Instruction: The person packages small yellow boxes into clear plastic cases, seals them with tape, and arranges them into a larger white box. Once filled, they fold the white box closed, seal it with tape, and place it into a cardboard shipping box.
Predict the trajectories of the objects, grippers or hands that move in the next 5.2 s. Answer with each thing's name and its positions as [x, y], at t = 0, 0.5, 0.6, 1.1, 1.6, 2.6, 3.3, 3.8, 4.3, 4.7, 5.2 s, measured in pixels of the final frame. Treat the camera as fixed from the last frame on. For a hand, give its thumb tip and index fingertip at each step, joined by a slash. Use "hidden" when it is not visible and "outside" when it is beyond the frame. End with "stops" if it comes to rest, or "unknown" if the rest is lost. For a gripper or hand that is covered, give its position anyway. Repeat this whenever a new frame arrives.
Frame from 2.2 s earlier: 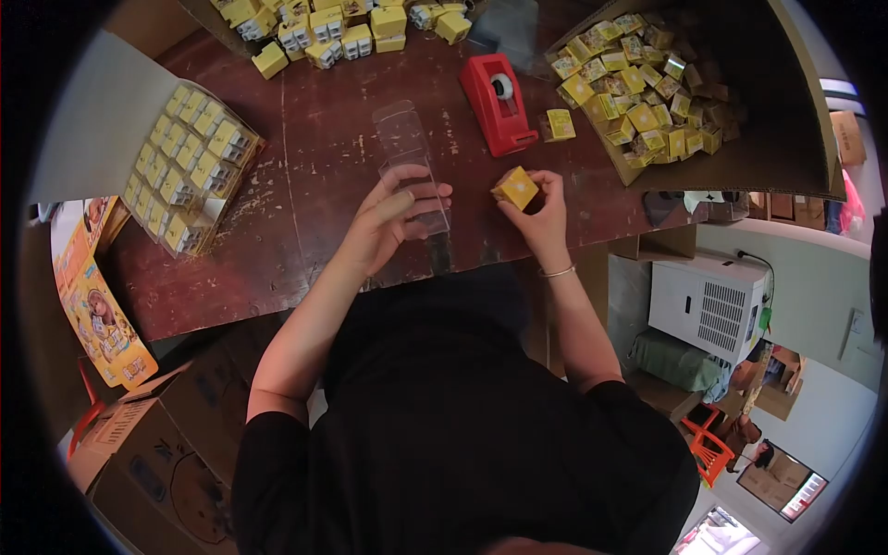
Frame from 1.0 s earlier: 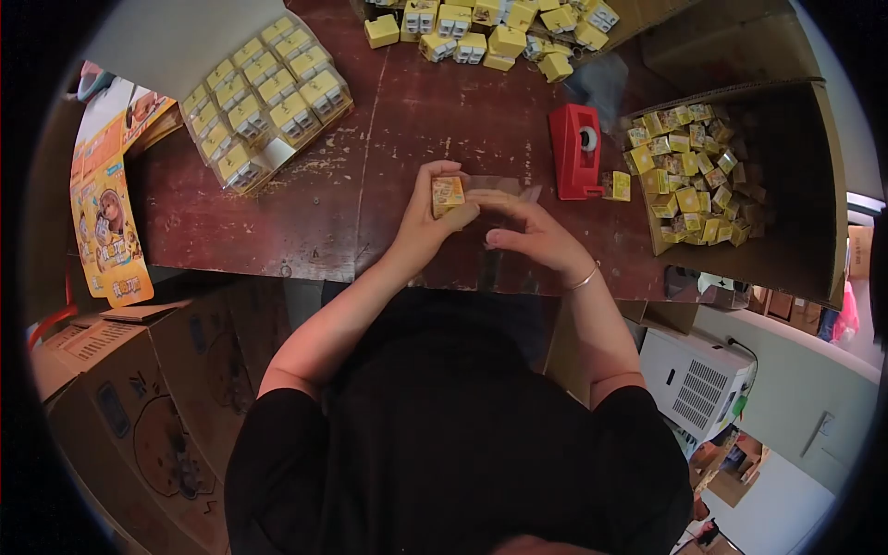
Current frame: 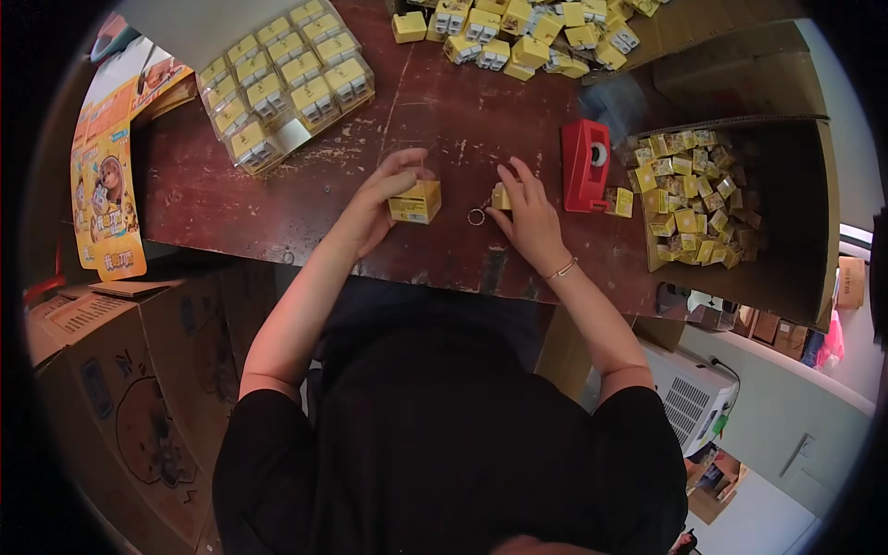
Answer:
clear plastic case: [416, 194] [431, 210] [434, 211] [456, 214] [484, 220] [521, 239] [543, 246] [557, 250] [568, 231] [577, 219] [571, 226]
small yellow printed box: [413, 204] [428, 221] [430, 222] [446, 228] [480, 234] [519, 253] hidden hidden hidden hidden hidden
yellow keyboard keychain toy: [501, 198] [510, 225] [513, 226] [509, 178] [484, 215] [522, 238] [544, 245] [558, 249] [569, 230] [578, 219] [573, 226]
left hand: [411, 173]/[424, 153] [433, 191]/[446, 172] [442, 195]/[451, 175] [476, 226]/[475, 194] [494, 243]/[493, 180] [529, 223]/[541, 207] [545, 237]/[556, 224] [546, 270]/[578, 245] [561, 248]/[574, 216] [569, 239]/[582, 209] [556, 236]/[581, 208]
right hand: [496, 210]/[503, 178] [510, 242]/[510, 214] [513, 243]/[511, 207] [532, 190]/[511, 148] [498, 219]/[500, 224] [494, 257]/[535, 197] [513, 259]/[553, 214] [524, 265]/[560, 220] [614, 204]/[616, 193] [607, 217]/[602, 215] [573, 247]/[567, 248]

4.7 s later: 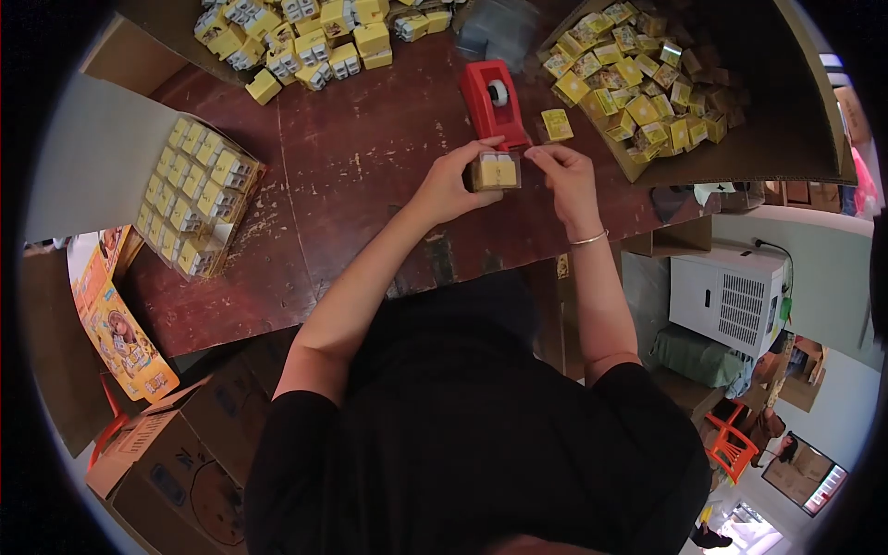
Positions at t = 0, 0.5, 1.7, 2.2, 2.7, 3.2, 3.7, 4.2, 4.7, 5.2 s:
clear plastic case: [497, 171] [490, 182] [503, 172] [464, 164] [397, 215] [188, 244] [172, 259] [191, 257] [210, 264] hidden
small yellow printed box: hidden hidden [506, 172] [466, 163] [394, 202] [193, 239] hidden hidden hidden hidden
yellow keyboard keychain toy: [497, 171] [492, 181] hidden hidden [404, 238] [193, 238] [171, 259] [190, 255] [210, 263] hidden
yellow and white display box: [197, 194] [197, 194] [197, 194] [197, 194] [197, 194] [197, 194] [197, 194] [200, 204] [211, 211] [211, 223]
left hand: [498, 195]/[498, 158] [483, 198]/[489, 159] [503, 197]/[505, 155] [464, 182]/[459, 142] [402, 218]/[385, 194] [213, 261]/[205, 253] [213, 263]/[164, 271] [145, 278]/[157, 235] [144, 243]/[118, 229] [211, 295]/[170, 276]
right hand: [531, 151]/[526, 152] [506, 202]/[500, 206] [522, 134]/[521, 135] [506, 190]/[501, 189] [394, 214]/[406, 177] [233, 232]/[192, 200] [202, 249]/[164, 248] [210, 138]/[206, 153] [167, 100]/[167, 140] [258, 228]/[205, 206]

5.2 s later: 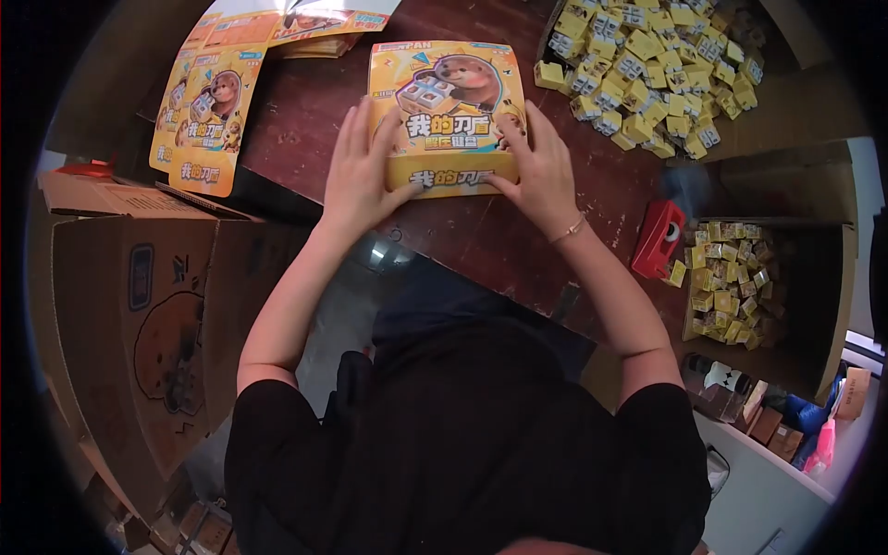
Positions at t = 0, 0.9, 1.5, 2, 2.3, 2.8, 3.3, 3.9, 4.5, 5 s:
yellow and white display box: [447, 118] [444, 114] [502, 130] [499, 128] [499, 128] [522, 143] [531, 146] [442, 186] [420, 185] [571, 246]
left hand: [407, 167]/[408, 115] [409, 186]/[389, 158] [497, 77]/[466, 52] [644, 279]/[655, 262] [644, 275]/[653, 263] [522, 96]/[525, 70] [518, 98]/[524, 73] [393, 275]/[373, 232] [447, 189]/[433, 102] [559, 188]/[581, 112]
right hand: [500, 168]/[505, 114] [488, 193]/[510, 156] [634, 198]/[641, 167] [662, 263]/[660, 260] [642, 282]/[642, 281] [647, 167]/[647, 166] [549, 140]/[590, 118] [498, 222]/[495, 196] [431, 257]/[483, 184] [614, 346]/[610, 285]

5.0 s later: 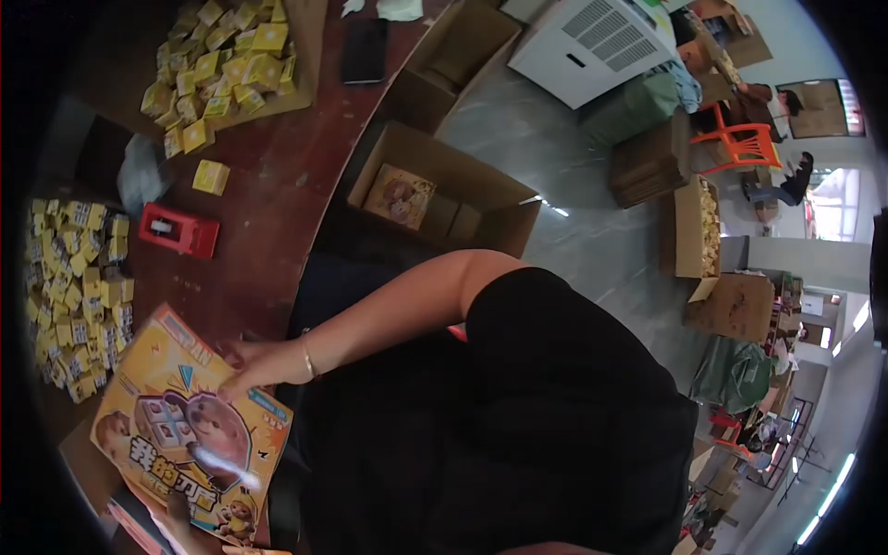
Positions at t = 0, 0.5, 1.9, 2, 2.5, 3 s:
yellow and white display box: [191, 427] [490, 176] [453, 228] [453, 227] [446, 213] hidden
left hand: [167, 487]/[127, 451] [409, 215]/[408, 191] [403, 247]/[403, 244] [401, 249]/[402, 241] [419, 251]/[423, 226] [284, 395]/[283, 388]
right hand: [228, 410]/[202, 365] [535, 184]/[509, 189] [459, 245]/[461, 230] [442, 242]/[447, 234] [438, 211]/[441, 209] [131, 202]/[135, 186]

